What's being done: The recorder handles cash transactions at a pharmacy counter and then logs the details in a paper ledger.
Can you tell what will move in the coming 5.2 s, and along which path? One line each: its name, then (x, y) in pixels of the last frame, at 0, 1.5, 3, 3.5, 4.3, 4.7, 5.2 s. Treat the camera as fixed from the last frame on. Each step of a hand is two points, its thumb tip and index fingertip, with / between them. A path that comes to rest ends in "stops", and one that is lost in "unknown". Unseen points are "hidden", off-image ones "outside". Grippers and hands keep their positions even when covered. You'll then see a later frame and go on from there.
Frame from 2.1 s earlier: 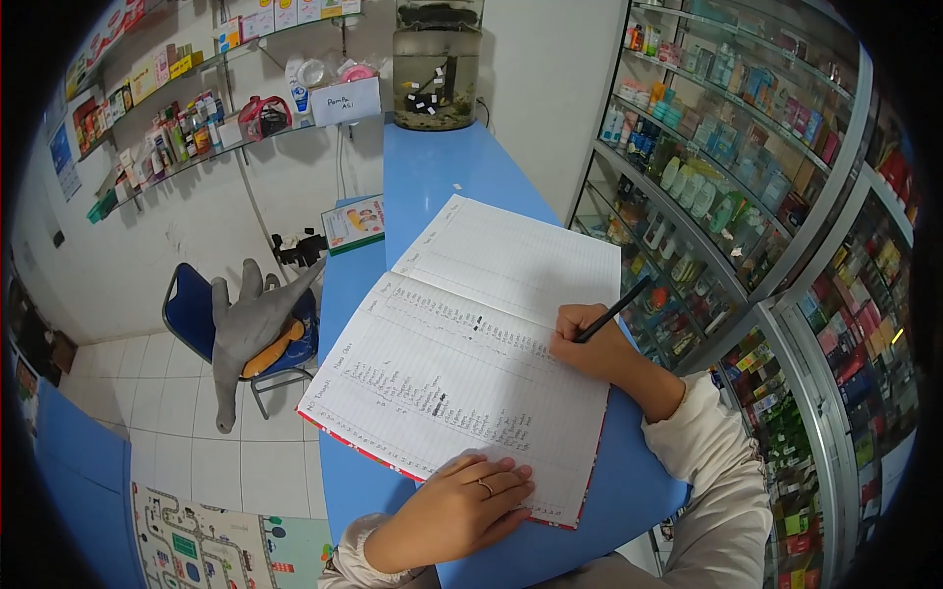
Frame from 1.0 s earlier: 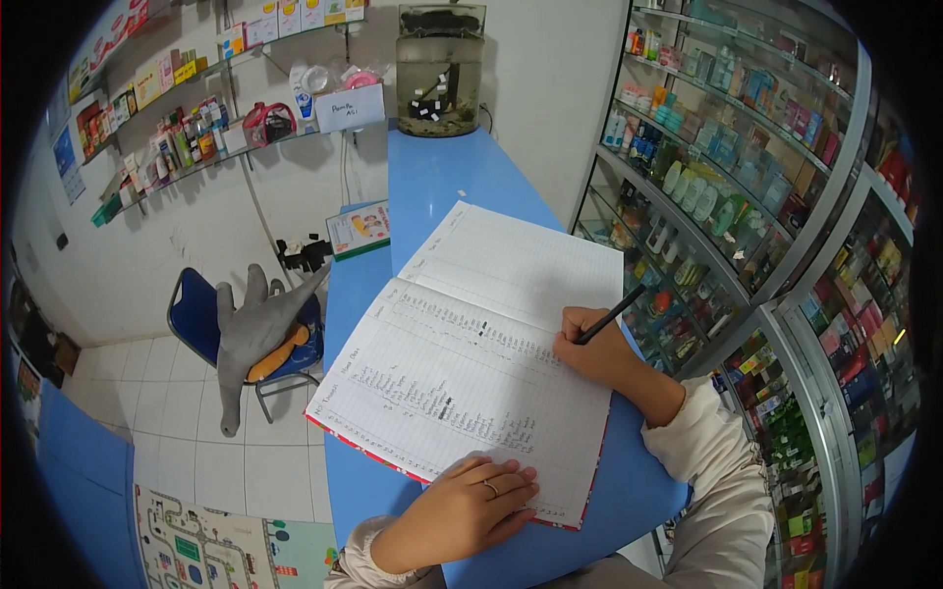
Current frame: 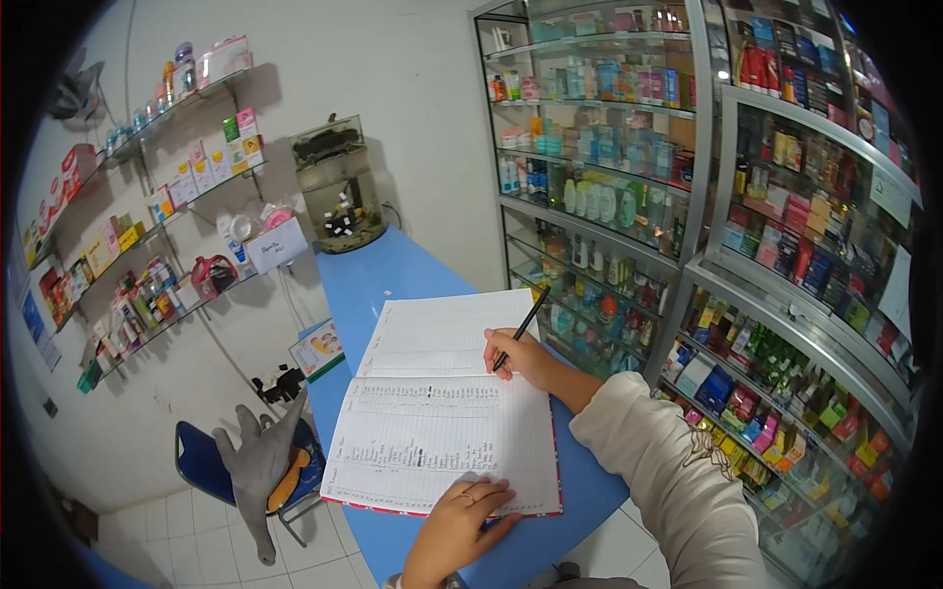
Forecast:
black pen: (522, 328) (489, 391) (506, 394) stops
left hand: (512, 516)/(507, 495) (510, 498)/(506, 472) stops
right hand: (488, 331)/(489, 356) (454, 434)/(477, 429) (475, 442)/(494, 432) stops

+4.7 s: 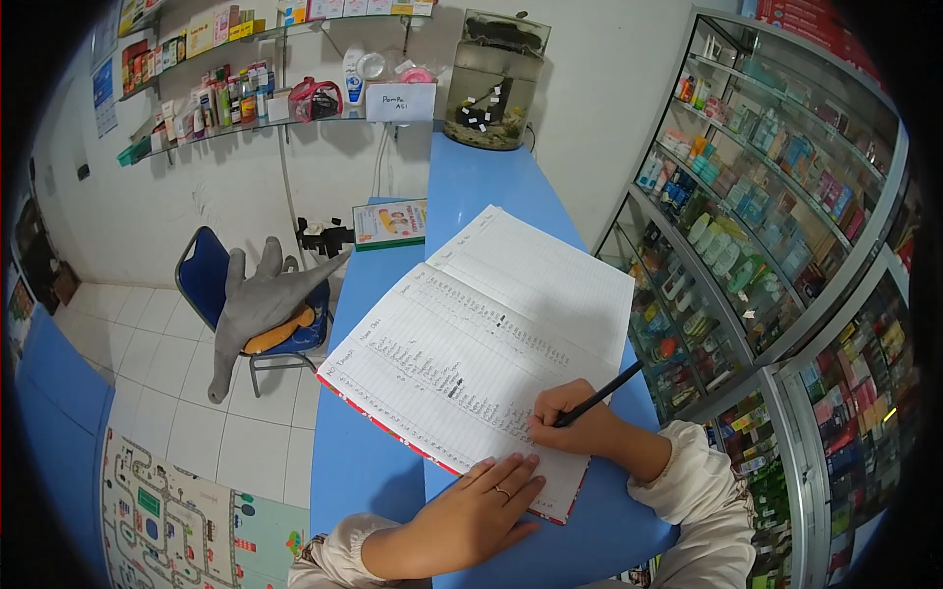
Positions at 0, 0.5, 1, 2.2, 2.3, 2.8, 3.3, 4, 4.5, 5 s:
black pen: (597, 398) (594, 400) (617, 346) (623, 333) (620, 334) (618, 334) (620, 334) (622, 329) (625, 330) (630, 326)
right hand: (530, 425)/(556, 427) (529, 425)/(556, 426) (560, 369)/(584, 374) (567, 351)/(590, 359) (565, 352)/(588, 360) (566, 354)/(589, 359) (569, 350)/(593, 358) (569, 348)/(592, 354) (573, 337)/(595, 347) (587, 312)/(594, 336)

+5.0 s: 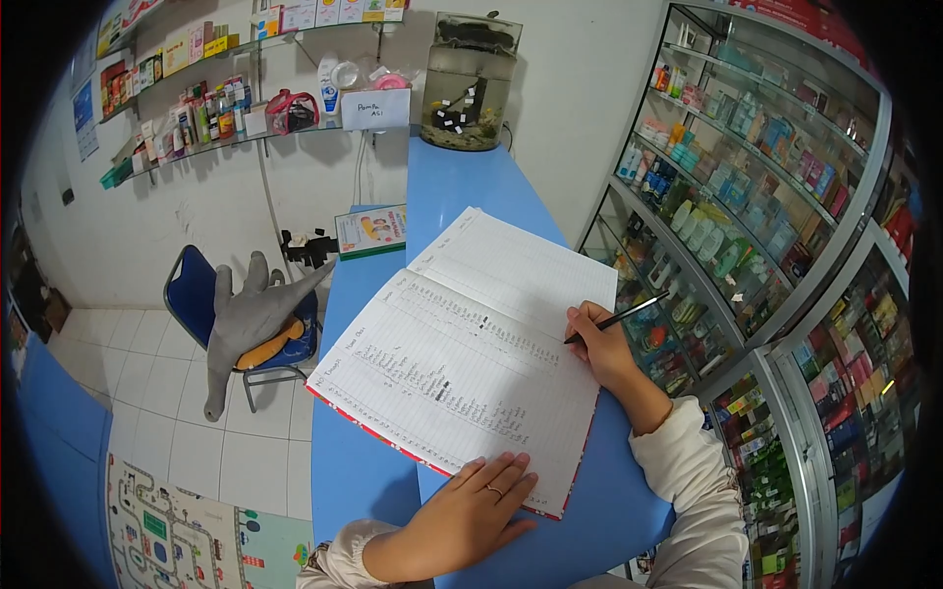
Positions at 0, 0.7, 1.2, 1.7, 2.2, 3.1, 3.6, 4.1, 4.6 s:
black pen: (614, 318) (614, 317) (614, 318) (610, 319) (610, 320) (613, 338) (581, 395) stops
right hand: (570, 307)/(579, 330) (569, 307)/(574, 333) (569, 309)/(572, 334) (566, 311)/(570, 335) (565, 313)/(569, 337) (546, 342)/(562, 358) (516, 430)/(543, 428) (515, 433)/(547, 428) (518, 426)/(550, 424)

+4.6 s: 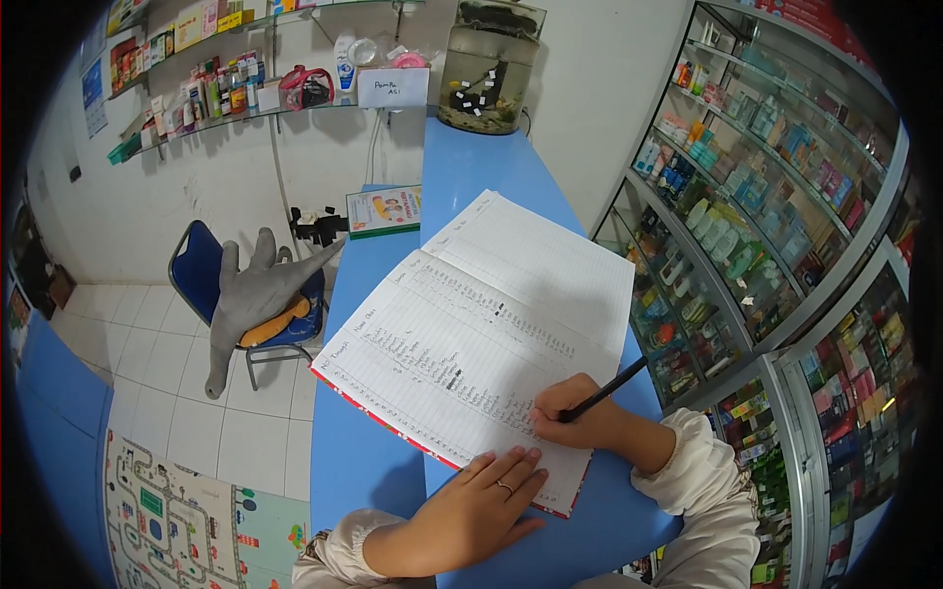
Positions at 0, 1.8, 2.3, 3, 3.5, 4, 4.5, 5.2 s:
black pen: (601, 393) (624, 329) (625, 325) (626, 321) (623, 351) (604, 398) (604, 399) (608, 392)
right hand: (531, 421)/(564, 421) (570, 343)/(597, 352) (572, 342)/(600, 351) (572, 336)/(595, 348) (554, 381)/(582, 390) (533, 429)/(565, 430) (534, 427)/(566, 428) (538, 419)/(571, 422)

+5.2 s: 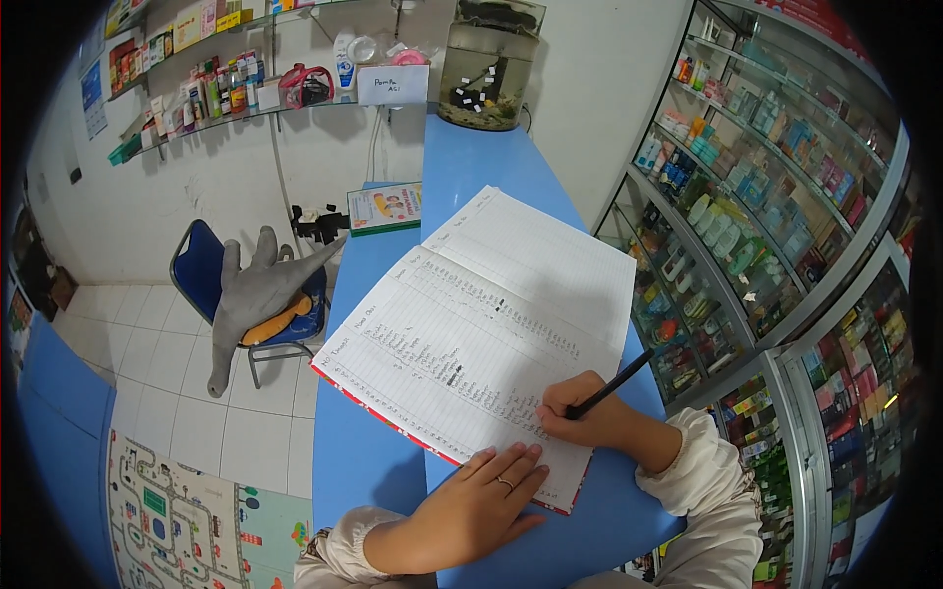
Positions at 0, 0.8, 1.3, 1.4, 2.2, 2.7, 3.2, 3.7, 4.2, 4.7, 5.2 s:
black pen: (609, 387) (633, 331) (634, 318) (636, 319) (635, 321) (636, 319) (633, 319) (633, 318) (648, 307) (634, 311) (633, 312)
right hand: (538, 414)/(571, 417) (571, 350)/(599, 360) (576, 337)/(602, 345) (576, 338)/(603, 348) (577, 338)/(603, 347) (577, 335)/(602, 347) (578, 334)/(603, 346) (582, 330)/(603, 342) (602, 301)/(619, 319) (586, 308)/(598, 337) (589, 306)/(595, 339)

